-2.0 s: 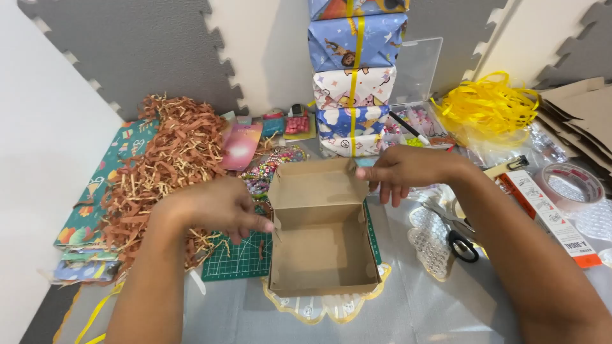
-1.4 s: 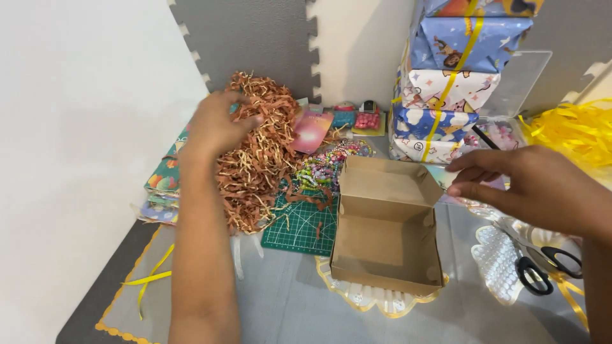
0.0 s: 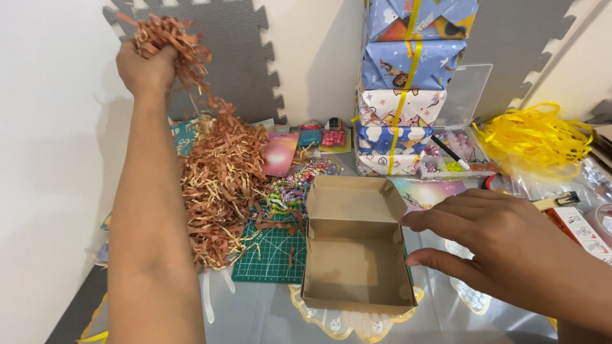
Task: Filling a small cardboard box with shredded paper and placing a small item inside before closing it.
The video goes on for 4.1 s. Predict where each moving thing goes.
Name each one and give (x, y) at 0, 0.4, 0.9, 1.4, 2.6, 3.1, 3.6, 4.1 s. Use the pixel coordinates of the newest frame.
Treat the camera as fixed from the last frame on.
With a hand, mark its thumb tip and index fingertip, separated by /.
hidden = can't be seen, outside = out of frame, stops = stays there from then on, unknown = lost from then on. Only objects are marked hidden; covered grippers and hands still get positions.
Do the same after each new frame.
large clump of brown shredded paper: (172, 46) (151, 32) (183, 174) (183, 169) (194, 119) (204, 71) (207, 19) (181, 62)
left hand: (173, 49)/(157, 46) (143, 32)/(125, 29) (151, 181)/(146, 173) (189, 187)/(178, 151) (202, 156)/(190, 152) (217, 180)/(214, 175) (223, 185)/(215, 185) (218, 171)/(183, 104)
right hand: (413, 262)/(409, 227) (397, 265)/(393, 235) (353, 261)/(366, 244) (187, 204)/(169, 141) (192, 109)/(174, 79) (221, 42)/(204, 32) (227, 7)/outside (196, 34)/(164, 7)

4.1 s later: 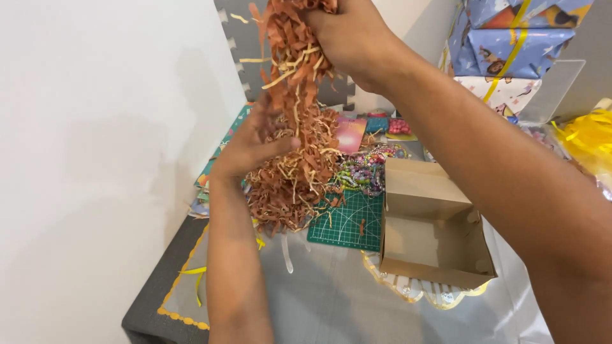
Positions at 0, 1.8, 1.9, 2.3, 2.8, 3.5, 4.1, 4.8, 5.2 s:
large clump of brown shredded paper: (295, 48) hidden hidden (490, 97) (440, 157) (453, 194) (394, 245) (432, 203) (432, 196)
left hand: (315, 144)/(283, 86) (295, 168)/(302, 140) (309, 179)/(327, 155) (340, 182)/(343, 170) (449, 161)/(447, 104) (399, 197)/(421, 188) (377, 185)/(393, 166) (396, 197)/(421, 163) (362, 188)/(387, 183)

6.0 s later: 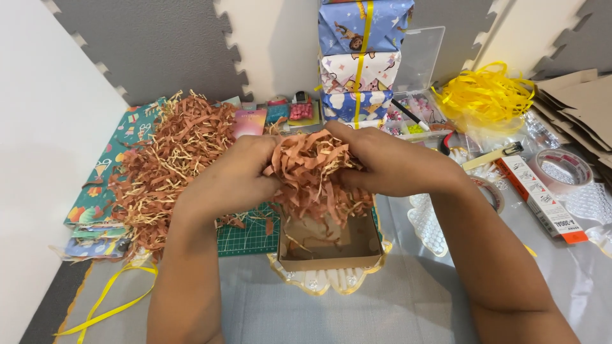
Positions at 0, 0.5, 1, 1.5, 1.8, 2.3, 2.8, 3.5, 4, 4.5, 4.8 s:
large clump of brown shredded paper: (316, 174) (320, 177) (334, 182) (347, 190) (334, 194) (332, 183) (322, 179) (323, 216) (321, 221) stops
left hand: (277, 175)/(299, 166) (283, 186)/(308, 144) (286, 194)/(302, 156) (267, 203)/(264, 194) (290, 182)/(295, 181) (326, 182)/(314, 147) (274, 172)/(275, 167) (174, 168)/(164, 148) (181, 132)/(192, 111) (173, 136)/(183, 132) (163, 132)/(172, 126)
right hand: (342, 176)/(314, 125) (345, 185)/(320, 140) (361, 164)/(313, 145) (375, 167)/(329, 162) (359, 175)/(315, 150) (347, 169)/(336, 155) (346, 176)/(348, 154) (361, 193)/(329, 190) (345, 199)/(323, 190) (346, 188)/(346, 186) (343, 186)/(345, 187)

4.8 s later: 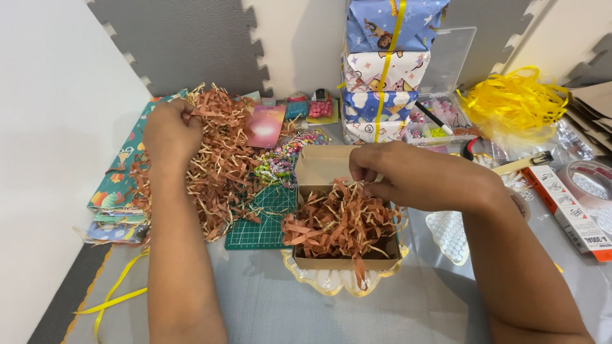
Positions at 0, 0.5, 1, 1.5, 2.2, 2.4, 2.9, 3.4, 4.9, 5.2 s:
small tuft of brown shredded paper: (199, 113) (195, 103) (240, 119) (267, 132) (314, 154) (314, 155) (342, 117) (423, 73) (479, 78) (379, 151)
left hand: (187, 123)/(196, 118) (179, 107)/(177, 102) (215, 110)/(223, 102) (249, 119)/(252, 120) (325, 158)/(310, 131) (311, 191)/(317, 109) (236, 143)/(255, 139) (198, 141)/(207, 135) (180, 129)/(189, 128) (194, 131)/(205, 103)
right hand: (367, 187)/(369, 188) (372, 186)/(355, 178) (342, 180)/(337, 166) (336, 176)/(330, 159) (307, 174)/(310, 158) (314, 160)/(305, 145) (361, 111)/(354, 103) (440, 51)/(446, 57) (492, 62)/(498, 46) (405, 138)/(382, 143)

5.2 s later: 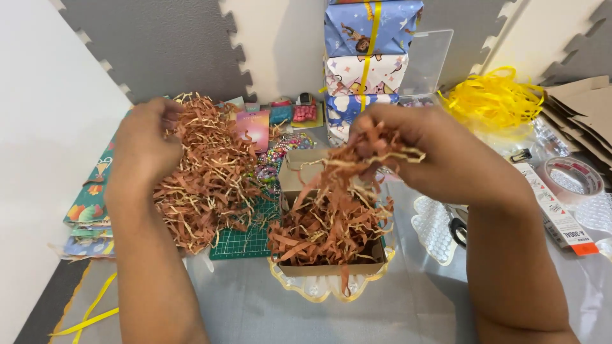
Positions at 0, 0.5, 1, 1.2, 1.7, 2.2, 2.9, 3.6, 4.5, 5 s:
large clump of brown shredded paper: (329, 231) (322, 232) (321, 230) (320, 232) (319, 233) (323, 202) (345, 194) (336, 189) (335, 191) (338, 198)
small tuft of brown shredded paper: (359, 161) (329, 218) hidden hidden hidden hidden hidden hidden hidden hidden
left hand: (173, 142)/(184, 113) (309, 170)/(312, 150) (313, 169)/(315, 171) (328, 175)/(336, 175) (328, 185)/(331, 186) (275, 174)/(279, 178) (297, 179)/(304, 172) (324, 211)/(323, 136) (300, 209)/(303, 136) (328, 205)/(331, 183)
right hand: (384, 147)/(361, 152) (334, 250)/(312, 241) (334, 241)/(306, 232) (333, 242)/(314, 240) (321, 244)/(306, 239) (351, 194)/(307, 172) (356, 185)/(336, 181) (336, 204)/(332, 166) (360, 177)/(326, 147) (367, 174)/(340, 154)

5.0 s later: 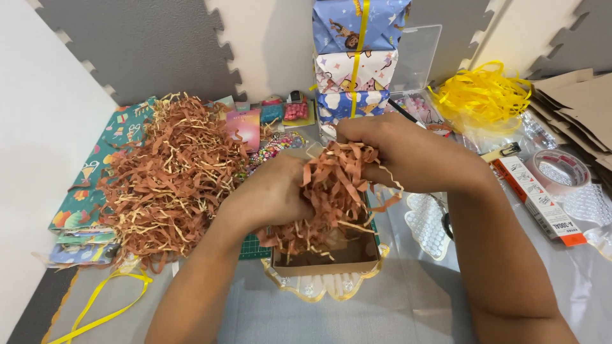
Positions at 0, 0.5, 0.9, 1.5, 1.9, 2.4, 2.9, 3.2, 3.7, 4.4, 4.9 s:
small brown cardboard box: (325, 231) (325, 231) (325, 231) (325, 231) (325, 231) (325, 231) (334, 208) (332, 213) (332, 213) (330, 203) (331, 204)
large clump of brown shredded paper: (330, 196) (315, 194) (317, 189) (299, 187) (318, 183) (329, 184) (345, 182) (334, 181) (334, 173) (347, 178) (344, 177)
left hand: (320, 203)/(323, 181) (267, 186)/(311, 165) (249, 190)/(274, 189) (280, 174)/(311, 154) (267, 187)/(278, 173) (274, 204)/(294, 148) (291, 177)/(302, 162) (275, 171)/(279, 168) (305, 173)/(317, 159) (281, 240)/(260, 222) (296, 204)/(292, 185)
right hand: (359, 171)/(330, 151) (348, 183)/(314, 141) (376, 162)/(375, 151) (317, 200)/(298, 149) (367, 180)/(351, 157) (380, 158)/(360, 149) (395, 153)/(347, 128) (388, 148)/(343, 132) (347, 169)/(341, 139) (368, 163)/(349, 154) (354, 174)/(350, 155)

